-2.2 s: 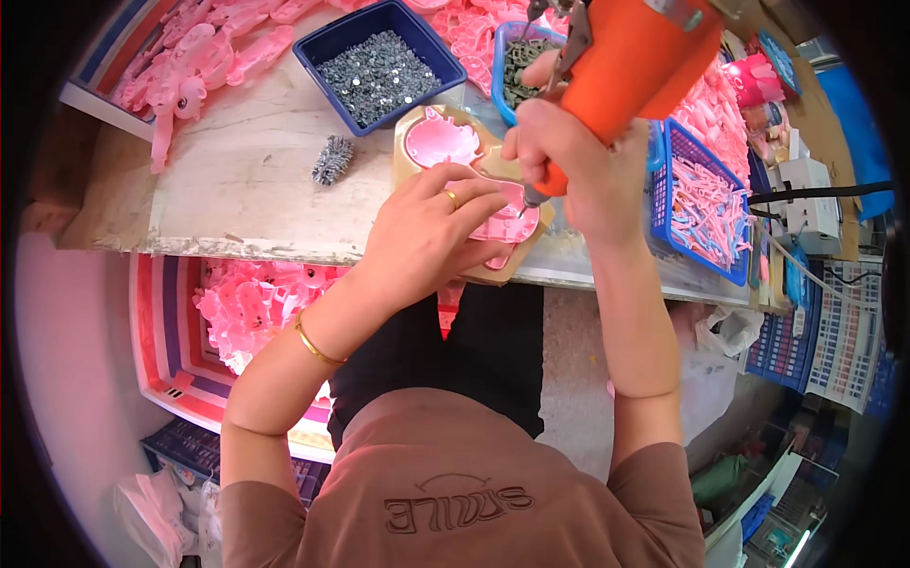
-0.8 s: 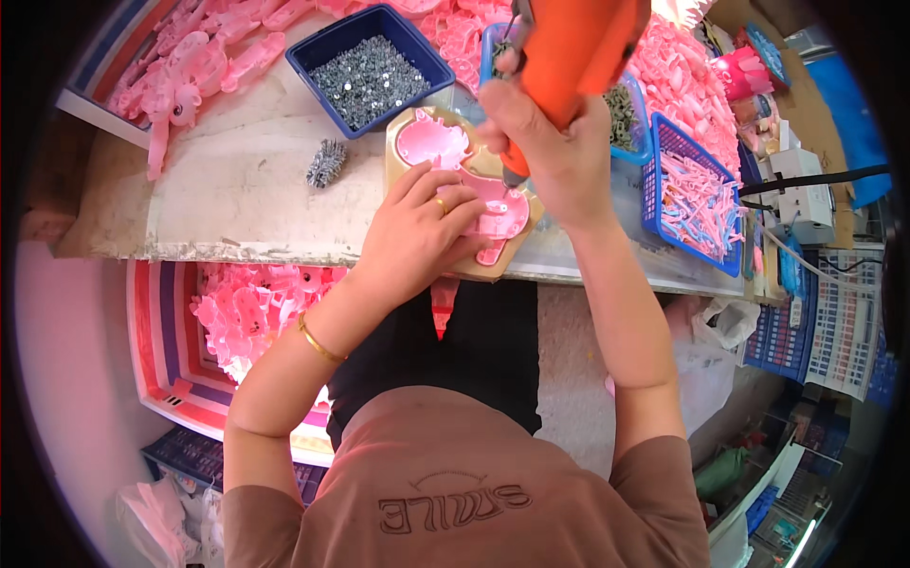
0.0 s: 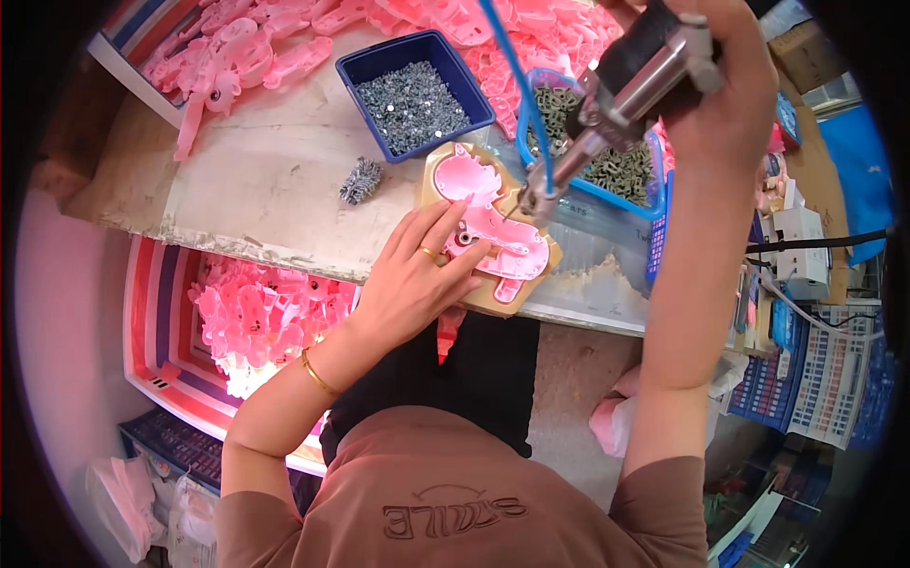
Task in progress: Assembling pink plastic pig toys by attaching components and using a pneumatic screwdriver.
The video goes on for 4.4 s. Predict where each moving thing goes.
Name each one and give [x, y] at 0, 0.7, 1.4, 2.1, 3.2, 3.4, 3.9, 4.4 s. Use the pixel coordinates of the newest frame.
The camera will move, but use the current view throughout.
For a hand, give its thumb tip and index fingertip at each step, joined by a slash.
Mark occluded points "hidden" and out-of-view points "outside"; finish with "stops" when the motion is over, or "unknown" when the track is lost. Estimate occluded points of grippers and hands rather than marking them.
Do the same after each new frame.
black and silver pneumatic tool: [633, 92] [579, 119] [604, 9] stops
pink toy body shell: [486, 227] [486, 227] [292, 303] hidden hidden hidden hidden hidden
small pink toy leg: hidden hidden hidden [691, 198] [502, 254] [512, 254] [506, 288] [506, 288]
small pink toy leg: hidden hidden hidden hidden [669, 148] [607, 198] [463, 248] [459, 269]
left hand: [470, 282]/[482, 245] [466, 279]/[474, 247] [257, 354]/[257, 331] [453, 300]/[497, 269] [471, 306]/[495, 285] [479, 306]/[503, 286] [443, 315]/[467, 297] outside
right hand: outside [595, 40]/outside [677, 98]/[676, 98] [696, 194]/[691, 192] [679, 146]/[677, 138] [616, 185]/[610, 172] [467, 238]/[470, 218] [478, 234]/[478, 221]

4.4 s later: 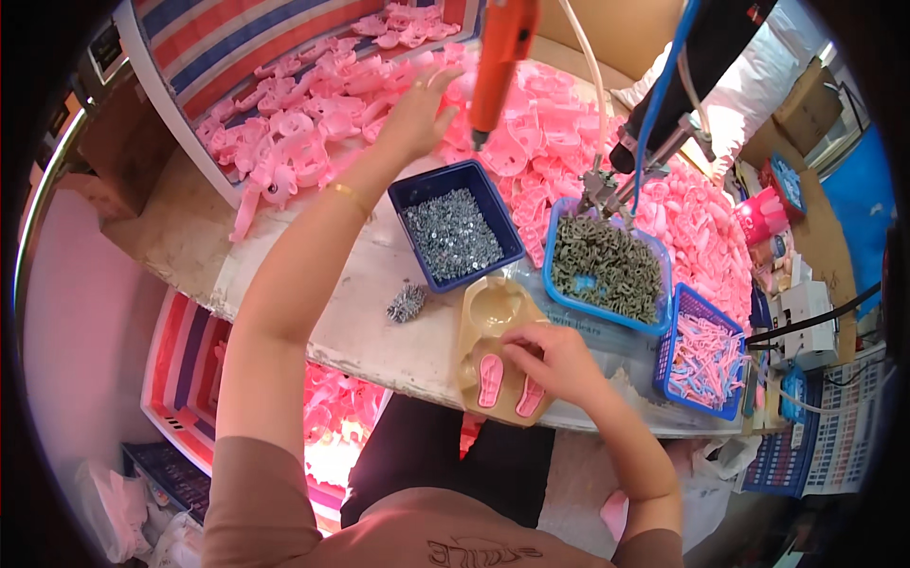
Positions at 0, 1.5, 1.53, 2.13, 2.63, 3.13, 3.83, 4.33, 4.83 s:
small olive plastic connector: hidden hidden hidden hidden hidden hidden [581, 311] [534, 367] [528, 362]
left hand: [450, 107]/[462, 81] [459, 305]/[458, 271] [459, 307]/[458, 270] [517, 399]/[542, 342] [516, 400]/[542, 341] [518, 400]/[535, 341] [541, 383]/[554, 325] [530, 378]/[538, 363] [520, 343]/[523, 350]
right hand: [508, 351]/[508, 339] [538, 385]/[551, 331] [537, 387]/[549, 332] [541, 399]/[555, 348] [536, 393]/[551, 350] [566, 342]/[565, 312] [588, 306]/[589, 304] [698, 335]/[696, 325] [682, 318]/[680, 312]

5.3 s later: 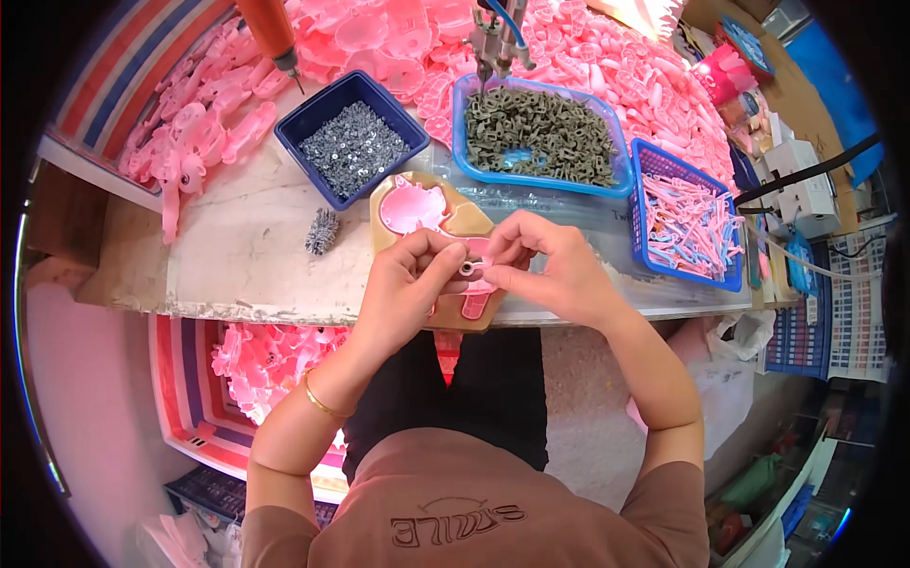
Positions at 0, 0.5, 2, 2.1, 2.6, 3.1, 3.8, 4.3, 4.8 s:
orange electric screwdriver: [267, 26] [267, 26] [267, 26] [267, 26] [267, 26] [282, 48] [378, 53] [456, 77] [514, 107]
small olive plastic connector: [466, 268] [461, 271] hidden hidden hidden [422, 265] stops
thin pink plastic rod: [483, 266] [478, 266] [449, 266] stops
left hand: [458, 248]/[463, 259] [451, 249]/[458, 259] [416, 298]/[424, 270] [414, 297]/[424, 270] [425, 300]/[427, 270] [384, 242]/[383, 222] [363, 159]/[356, 154] [444, 240]/[431, 222] [464, 273]/[456, 237]
right hand: [490, 277]/[495, 257] [481, 276]/[493, 261] [468, 273]/[475, 262] [468, 270]/[475, 260] [472, 271]/[478, 265] [290, 75]/[345, 2] [313, 31]/[343, 3] [372, 125]/[376, 138] [424, 179]/[416, 137]

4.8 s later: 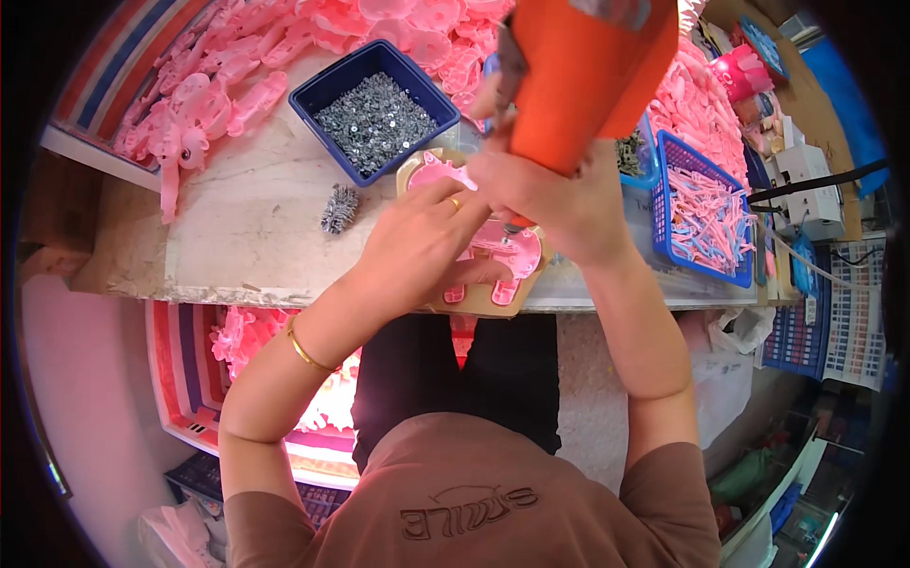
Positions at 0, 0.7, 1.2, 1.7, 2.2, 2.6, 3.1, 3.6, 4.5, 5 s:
orange electric screwdriver: [576, 92] [595, 117] [593, 129] [600, 125] [591, 114] outside stops
black and silver pneumatic tool: [527, 47] [527, 47] [527, 47] [527, 47] [527, 47] [527, 47] [607, 49] [561, 86] [604, 82] [550, 93]
left hand: [494, 258]/[488, 220] [489, 280]/[484, 249] [489, 280]/[487, 251] [489, 281]/[487, 250] [487, 278]/[490, 249] [464, 301]/[479, 253] [466, 295]/[480, 249] [466, 295]/[473, 252] [461, 239]/[456, 233] [433, 231]/[449, 218]
right hand: [483, 159]/[473, 112] [523, 171]/[523, 141] [516, 179]/[517, 151] [524, 169]/[522, 151] [520, 170]/[522, 144] [521, 22]/outside unknown

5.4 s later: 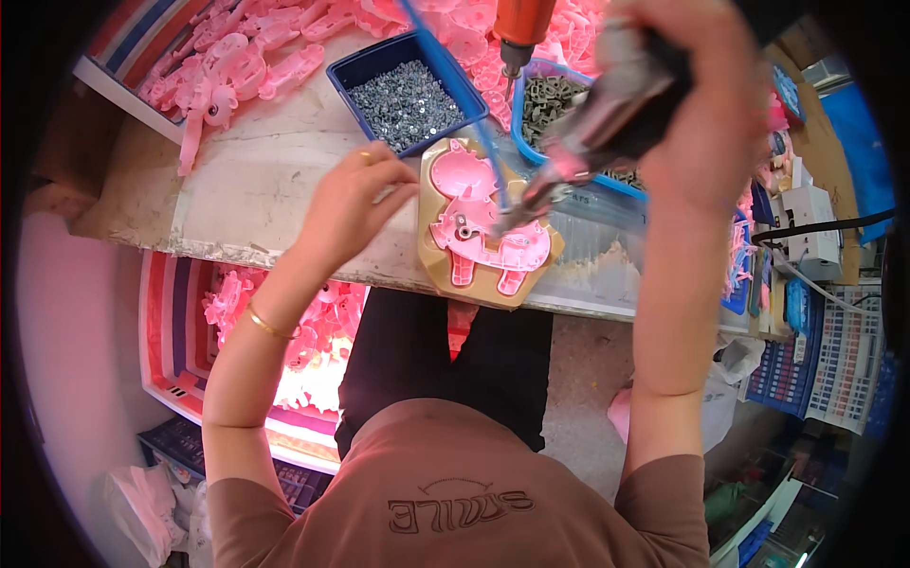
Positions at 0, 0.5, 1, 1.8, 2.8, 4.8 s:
black and silver pneumatic tool: [626, 99] [672, 69] outside stops
small pink toy leg: [510, 283] [510, 283] [490, 327] hidden hidden hidden
small pink toy leg: [462, 270] [462, 270] [417, 318] hidden hidden hidden
small pink toy leg: hidden hidden hidden [613, 147] [513, 251] hidden
left hand: [406, 190]/[403, 186] [387, 196]/[382, 187] [419, 298]/[431, 274] [477, 292]/[513, 225] [494, 313]/[517, 281] [378, 262]/[373, 235]
right hand: [580, 11]/outside outside [740, 95]/[734, 91] [630, 167]/[630, 166] [632, 76]/[620, 70] [474, 304]/[445, 209]

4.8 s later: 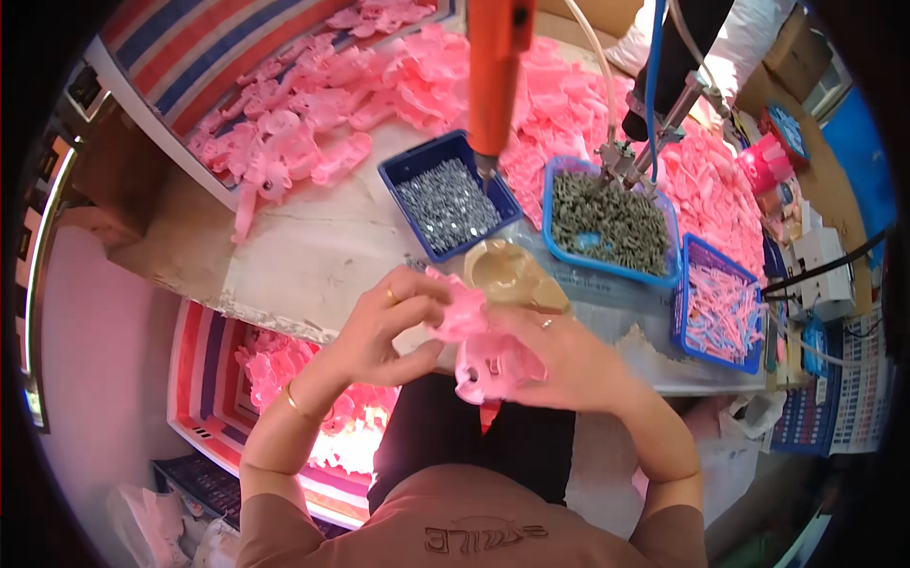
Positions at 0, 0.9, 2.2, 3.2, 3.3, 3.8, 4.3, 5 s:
pink toy body shell: [481, 345] [520, 310] [509, 302] stops
small olive plastic connector: hidden hidden [610, 239] [534, 325] [532, 327] [542, 327] [537, 335] [529, 345]
thin pink plastic rod: hidden hidden hidden [690, 258] [699, 257] [576, 337] [554, 334] [546, 347]
left hand: [433, 347]/[431, 324] [520, 352]/[532, 293] [543, 334]/[548, 277] [528, 314]/[538, 308] [528, 317]/[537, 310] [535, 312]/[539, 309] [537, 323]/[538, 317] [526, 322]/[532, 327]
right hand: [513, 384]/[493, 307] [547, 359]/[558, 308] [619, 232]/[610, 236] [691, 267]/[692, 265] [700, 260]/[698, 259] [589, 344]/[580, 327] [556, 340]/[565, 333] [549, 355]/[555, 339]

